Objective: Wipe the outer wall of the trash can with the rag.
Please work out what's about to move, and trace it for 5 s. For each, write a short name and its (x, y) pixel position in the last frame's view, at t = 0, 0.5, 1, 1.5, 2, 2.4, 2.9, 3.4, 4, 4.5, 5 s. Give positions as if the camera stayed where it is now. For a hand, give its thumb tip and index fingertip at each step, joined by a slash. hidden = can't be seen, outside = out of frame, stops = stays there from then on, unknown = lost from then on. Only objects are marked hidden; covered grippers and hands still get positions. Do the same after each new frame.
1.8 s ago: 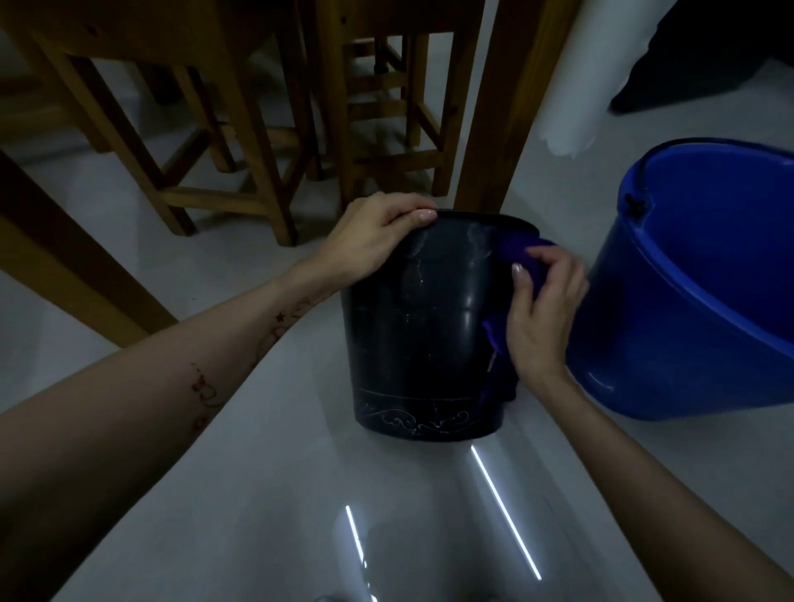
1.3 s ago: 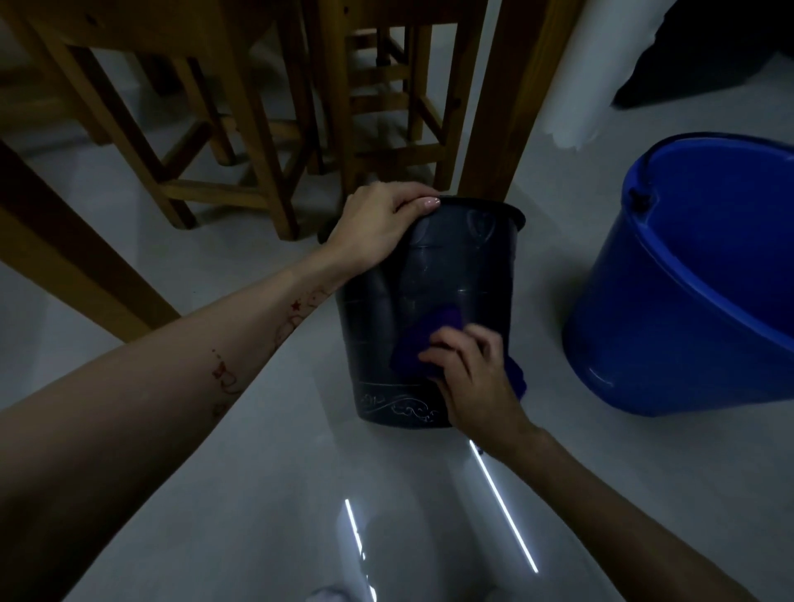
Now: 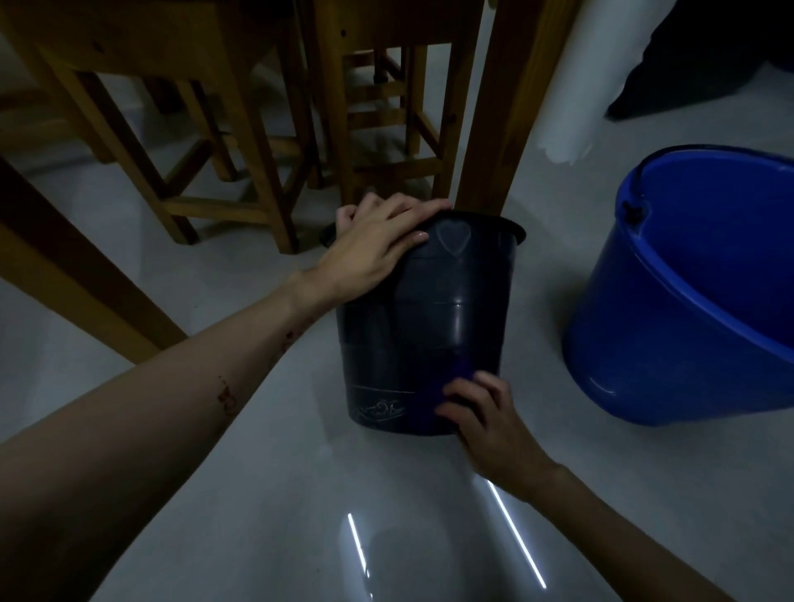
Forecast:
black trash can: (424, 319) (419, 345) (404, 342) (401, 333) (401, 332) (408, 335) (415, 334) (423, 327) (419, 328) (399, 320) (414, 326)
purple rag: (453, 385) (462, 283) (445, 412) (430, 334) (488, 388) (464, 277) (436, 429) (478, 273) (483, 390) (426, 324) (482, 323)
left hand: (420, 227)/(446, 194) (417, 244)/(440, 215) (411, 241)/(427, 214) (413, 233)/(430, 203) (420, 210)/(418, 222) (425, 218)/(435, 212) (410, 214)/(405, 238) (412, 247)/(441, 211) (427, 239)/(459, 211) (415, 218)/(427, 199) (422, 223)/(447, 198)
right hand: (452, 413)/(441, 399) (464, 299)/(467, 278) (454, 429)/(447, 415) (435, 350)/(433, 334) (488, 385)/(488, 367) (460, 289)/(465, 272) (444, 438)/(436, 427) (477, 284)/(485, 270) (480, 389)/(481, 367) (421, 341)/(426, 321) (480, 328)/(484, 312)

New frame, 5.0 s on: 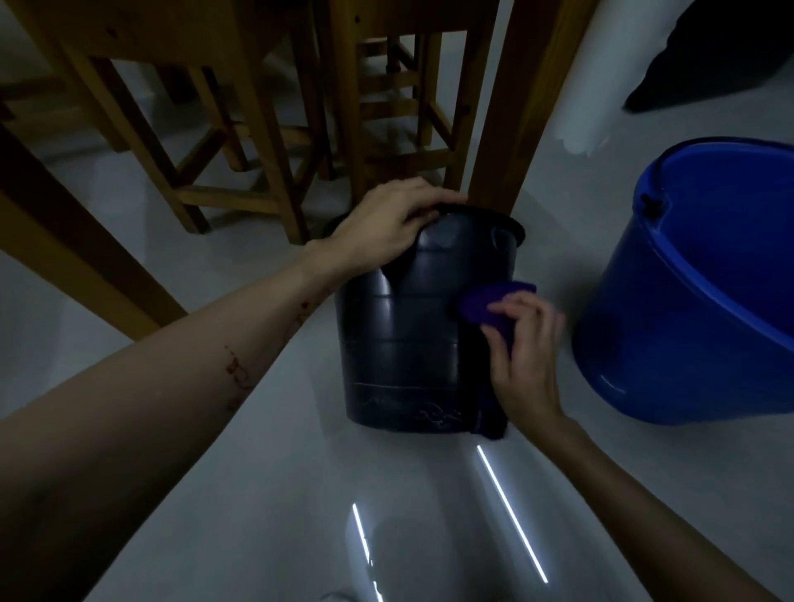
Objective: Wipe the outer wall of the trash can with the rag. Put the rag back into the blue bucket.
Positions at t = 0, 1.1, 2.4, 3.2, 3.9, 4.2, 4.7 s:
black trash can: (424, 318) (432, 321) (449, 315) (452, 322) (447, 306) (440, 285) (426, 269)
purple rag: (494, 317) (481, 270) (465, 420) (468, 410) (516, 366) (515, 386) (493, 384)
left hand: (435, 213)/(461, 188) (453, 207)/(464, 200) (456, 195)/(465, 219) (452, 200)/(464, 216) (448, 253)/(454, 228) (424, 289)/(423, 273) (385, 317)/(394, 308)
right hand: (492, 321)/(496, 305) (475, 284)/(486, 268) (453, 432)/(440, 417) (447, 420)/(433, 409) (520, 362)/(519, 344) (518, 382)/(517, 363) (493, 385)/(494, 365)

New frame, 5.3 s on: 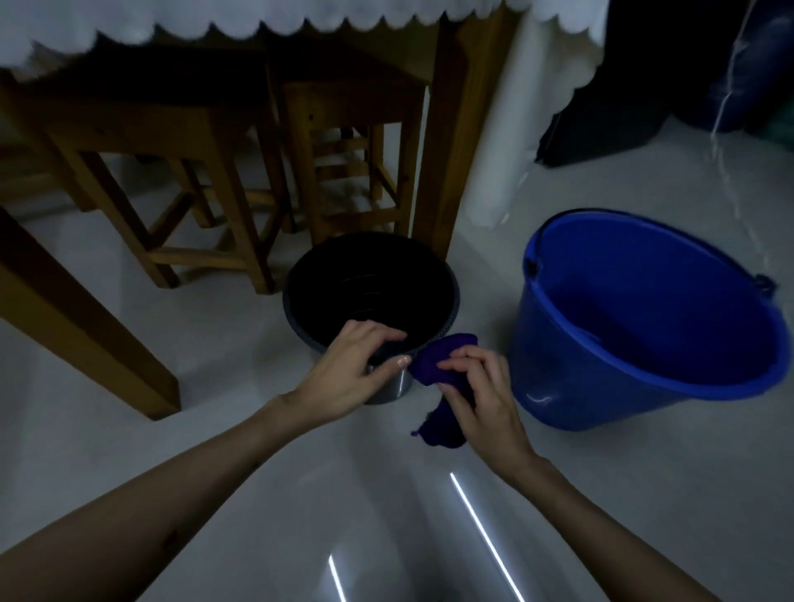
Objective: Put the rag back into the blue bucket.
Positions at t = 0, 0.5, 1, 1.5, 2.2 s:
purple rag: (443, 379) (529, 336) (602, 377) (630, 352) (602, 374)
left hand: (407, 357)/(407, 334) (517, 257)/(519, 268) (575, 285)/(575, 293) (619, 285)/(617, 290) (590, 347)/(604, 328)
right hand: (446, 383)/(443, 361) (550, 313)/(540, 294) (672, 363)/(705, 324) (689, 333)/(709, 310) (634, 371)/(634, 361)

